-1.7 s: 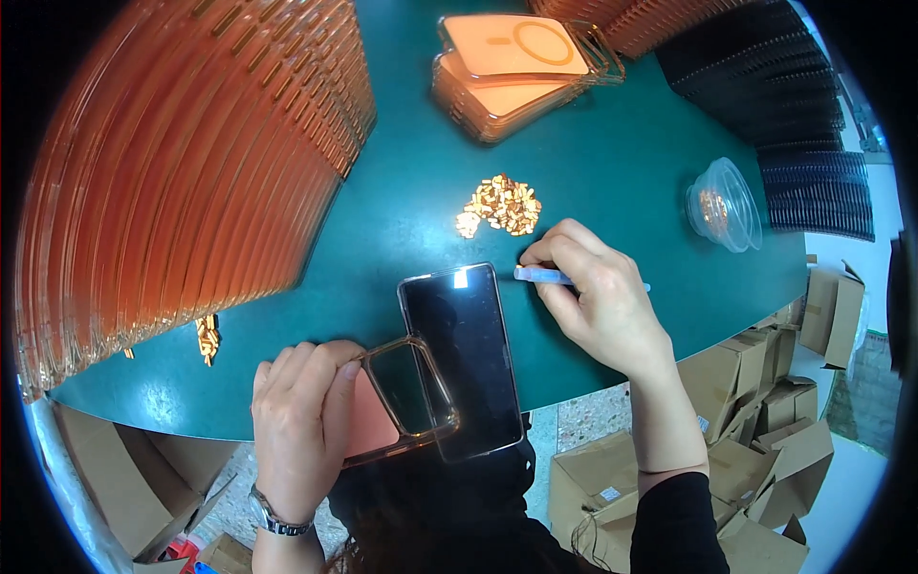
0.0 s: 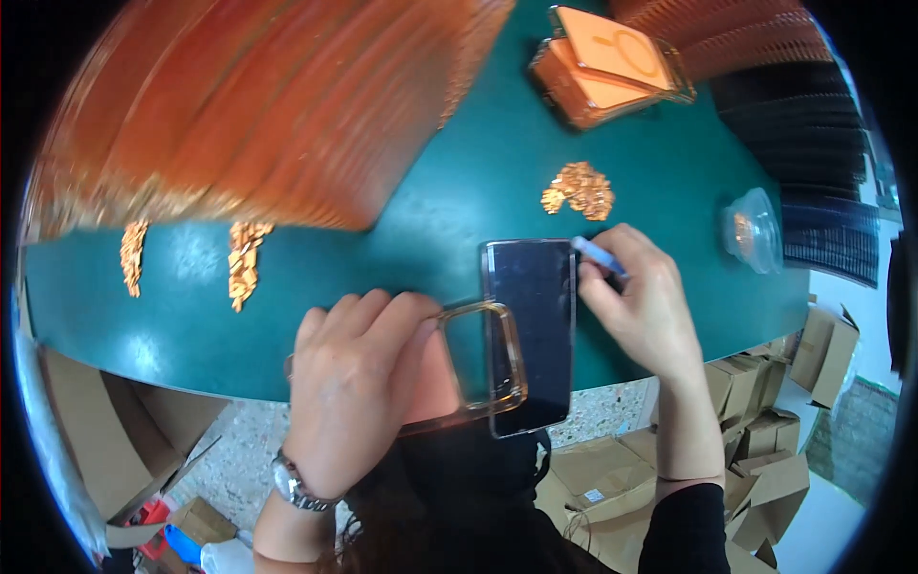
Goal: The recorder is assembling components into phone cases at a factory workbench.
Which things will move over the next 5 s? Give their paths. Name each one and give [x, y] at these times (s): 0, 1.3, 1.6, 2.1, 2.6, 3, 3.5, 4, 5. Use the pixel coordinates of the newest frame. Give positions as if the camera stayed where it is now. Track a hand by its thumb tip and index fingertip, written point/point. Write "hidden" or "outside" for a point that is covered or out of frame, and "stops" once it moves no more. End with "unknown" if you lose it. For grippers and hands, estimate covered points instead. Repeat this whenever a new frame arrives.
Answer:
light blue pen-shaped tool: [602, 258] [534, 322] [532, 327] [531, 330] [548, 315] [545, 314] [640, 323] [658, 147] [667, 151]
orange phone case with clear rim: [419, 373] [391, 380] [391, 384] [385, 384] [389, 379] [387, 377] [405, 414] hidden outside
orange phone case with clear rim: [622, 52] [622, 52] [622, 52] [622, 52] [622, 52] [622, 52] [622, 52] [622, 52] [638, 68]
left hand: [406, 327]/[412, 320] [421, 331]/[411, 329] [417, 335]/[412, 332] [425, 337]/[409, 337] [427, 341]/[413, 332] [422, 331]/[402, 337] [433, 496]/[395, 350] unknown
right hand: [589, 267]/[593, 260] [469, 330]/[477, 312] [489, 333]/[491, 329] [485, 343]/[477, 325] [478, 337]/[461, 301] [472, 332]/[463, 302] [504, 341]/[499, 349] [644, 123]/[652, 78] [652, 123]/[667, 90]

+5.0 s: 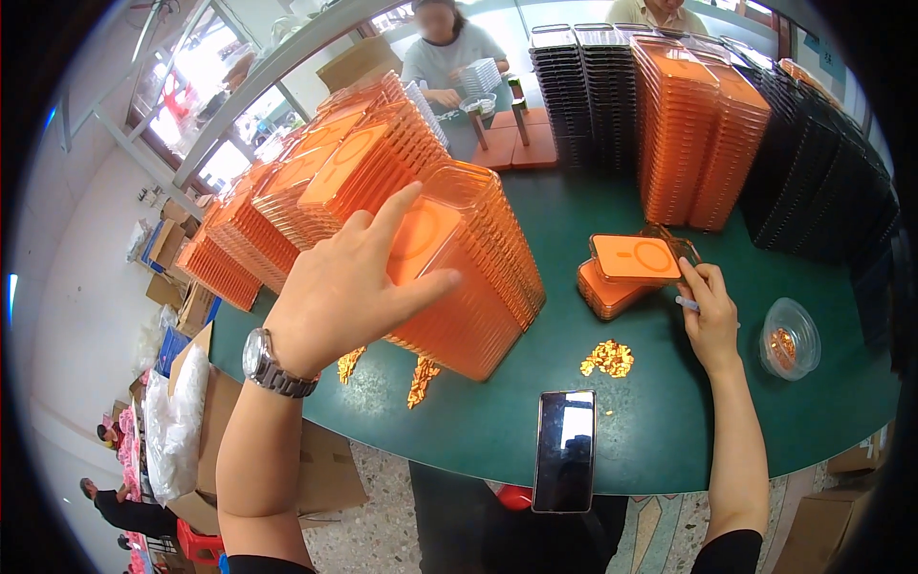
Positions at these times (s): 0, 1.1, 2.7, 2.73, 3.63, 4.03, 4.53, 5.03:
light blue pen-shaped tool: [697, 309] [616, 465] [552, 446] [550, 441] [513, 449] [530, 442] [512, 444] [473, 407]
orange phone case with clear rim: [423, 230] [377, 224] hidden hidden hidden hidden hidden hidden
orange phone case with clear rim: [645, 258] [510, 496] [465, 457] [465, 458] [426, 461] [428, 457] [418, 460] [385, 466]
left hand: [449, 279]/[401, 193] [495, 487]/[513, 467] [500, 441]/[500, 441] [500, 440]/[500, 441] [469, 450]/[463, 446] [472, 452]/[465, 443] [465, 453]/[460, 444] [410, 468]/[413, 451]
right hand: [684, 290]/[682, 259] [590, 460]/[586, 445] [533, 448]/[522, 436] [529, 449]/[521, 436] [497, 451]/[485, 432] [505, 454]/[490, 426] [483, 456]/[482, 430] [466, 401]/[442, 383]

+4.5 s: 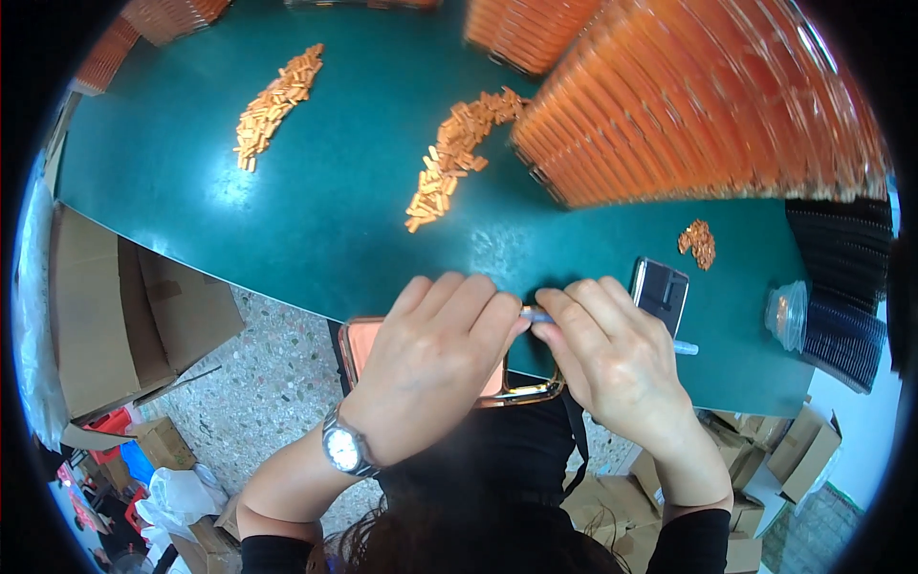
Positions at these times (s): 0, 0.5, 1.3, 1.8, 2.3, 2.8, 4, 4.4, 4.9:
light blue pen-shaped tool: [608, 331] [539, 248] [482, 306] [508, 304] [533, 288] [513, 292] [428, 261] [570, 313] [596, 299]
orange phone case with clear rim: [453, 359] [390, 382] [387, 359] [393, 355] [388, 356] [386, 359] [384, 352] [465, 380] [498, 367]
left hand: [503, 326]/[500, 311] [399, 354]/[412, 323] [396, 310]/[390, 299] [410, 305]/[393, 302] [414, 311]/[394, 311] [402, 322]/[401, 303] [385, 332]/[402, 299] [462, 320]/[453, 313] [502, 311]/[490, 307]
right hand: [540, 337]/[546, 292] [508, 228]/[475, 186] [450, 308]/[446, 288] [451, 311]/[447, 289] [467, 312]/[443, 256] [442, 313]/[438, 262] [413, 248]/[398, 233] [525, 320]/[513, 304] [550, 311]/[558, 298]

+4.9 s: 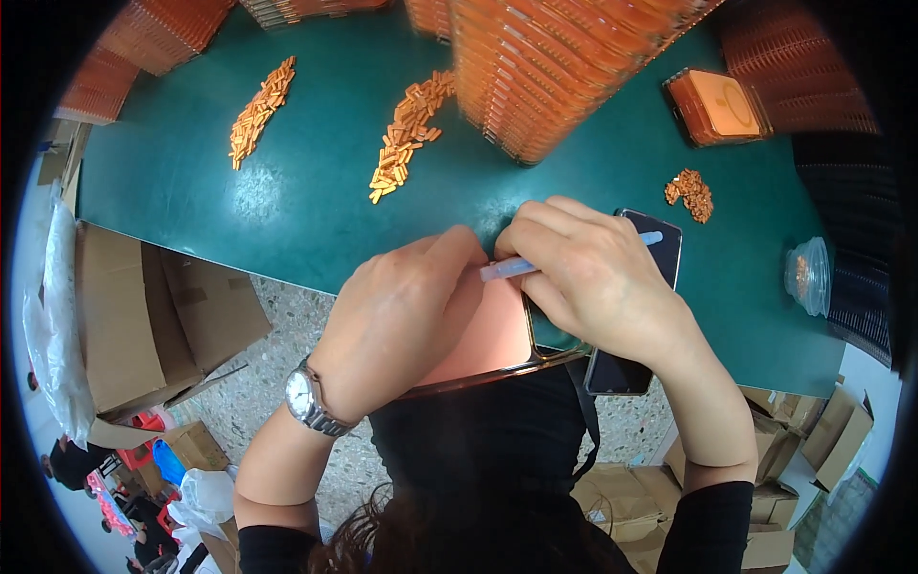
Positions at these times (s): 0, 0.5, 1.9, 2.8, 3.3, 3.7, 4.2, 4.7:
light blue pen-shaped tool: [568, 255] [598, 266] [743, 231] [734, 231] [734, 233] [738, 236] [746, 230] [361, 137]
orange phone case with clear rim: [724, 105] [724, 105] [724, 105] [724, 105] [724, 105] [783, 119] [501, 316] [437, 339]
right hand: [521, 273]/[525, 257] [530, 284]/[527, 255] [721, 205]/[732, 193] [708, 206]/[714, 203] [706, 206]/[711, 203] [710, 208]/[714, 207] [728, 213]/[735, 201] [330, 158]/[326, 146]

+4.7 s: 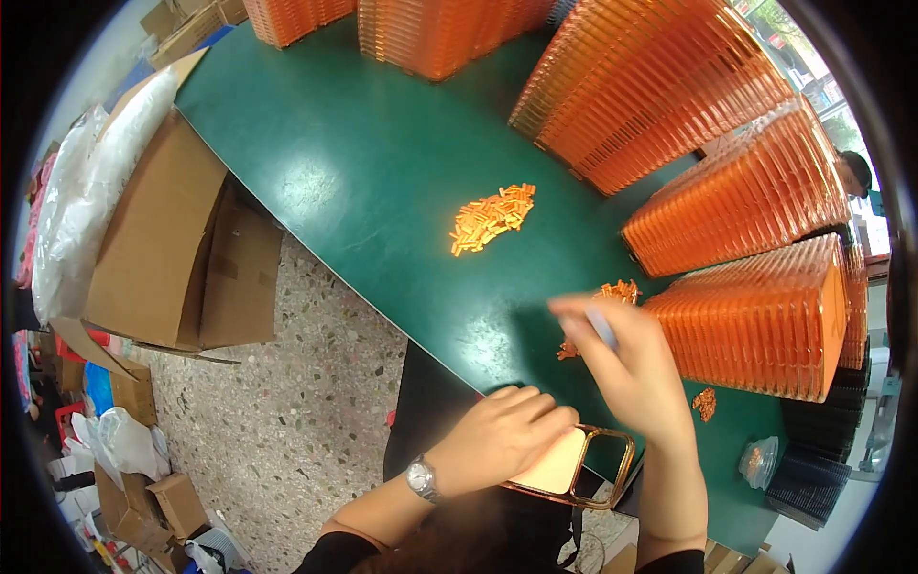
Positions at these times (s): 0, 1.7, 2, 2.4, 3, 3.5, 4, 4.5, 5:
light blue pen-shaped tool: [602, 329] [638, 439] [632, 435] [647, 439] [636, 443] [614, 405] [605, 390] [622, 433] [638, 439]
orange phone case with clear rim: [562, 459] [566, 457] [561, 456] [559, 456] [547, 462] [508, 456] [509, 449] [537, 449] [558, 451]
left hand: [559, 432]/[564, 422] [574, 422]/[571, 419] [576, 426]/[576, 420] [576, 428]/[572, 425] [568, 440]/[567, 432] [508, 432]/[518, 420] [517, 425]/[522, 416] [557, 420]/[552, 415] [582, 422]/[577, 420]
right hand: [575, 327]/[565, 308] [604, 441]/[613, 435] [604, 433]/[605, 417] [609, 439]/[617, 410] [594, 443]/[602, 420] [577, 397]/[560, 355] [577, 379]/[576, 372] [586, 425]/[592, 415] [605, 433]/[614, 418]

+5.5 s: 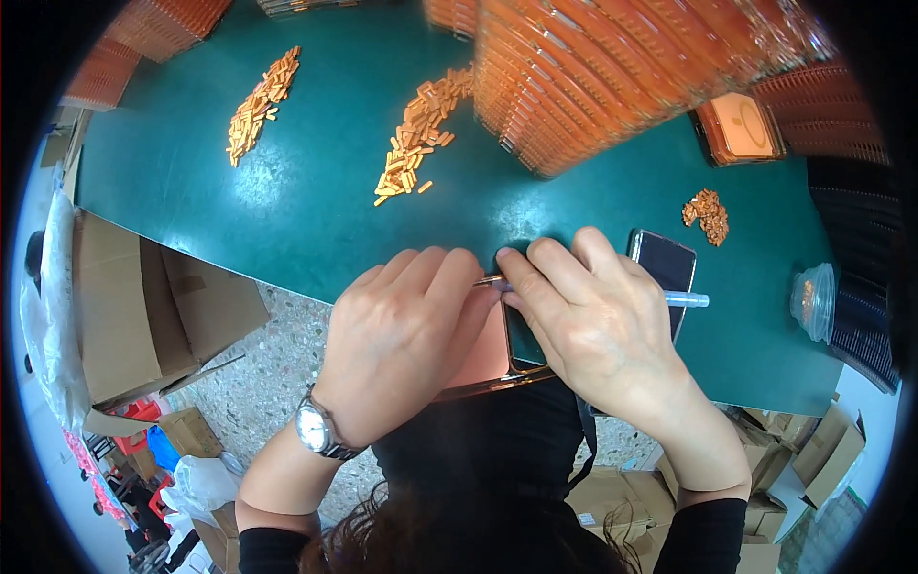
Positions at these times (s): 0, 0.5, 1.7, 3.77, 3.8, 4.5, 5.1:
light blue pen-shaped tool: [600, 293] [655, 316] [712, 268] [641, 318] [649, 319] [786, 218] [755, 187]
orange phone case with clear rim: [456, 339] [475, 342] [533, 340] [479, 339] [483, 343] hidden hidden
left hand: [484, 294]/[469, 288] [469, 290]/[471, 275] [530, 293]/[544, 280] [519, 308]/[511, 296] [515, 317]/[510, 302] unknown
right hand: [530, 305]/[517, 260] [585, 301]/[601, 245] [701, 263]/[701, 256] [569, 307]/[579, 280] [572, 309]/[581, 279] [770, 194]/[789, 169] [741, 168]/[753, 129]

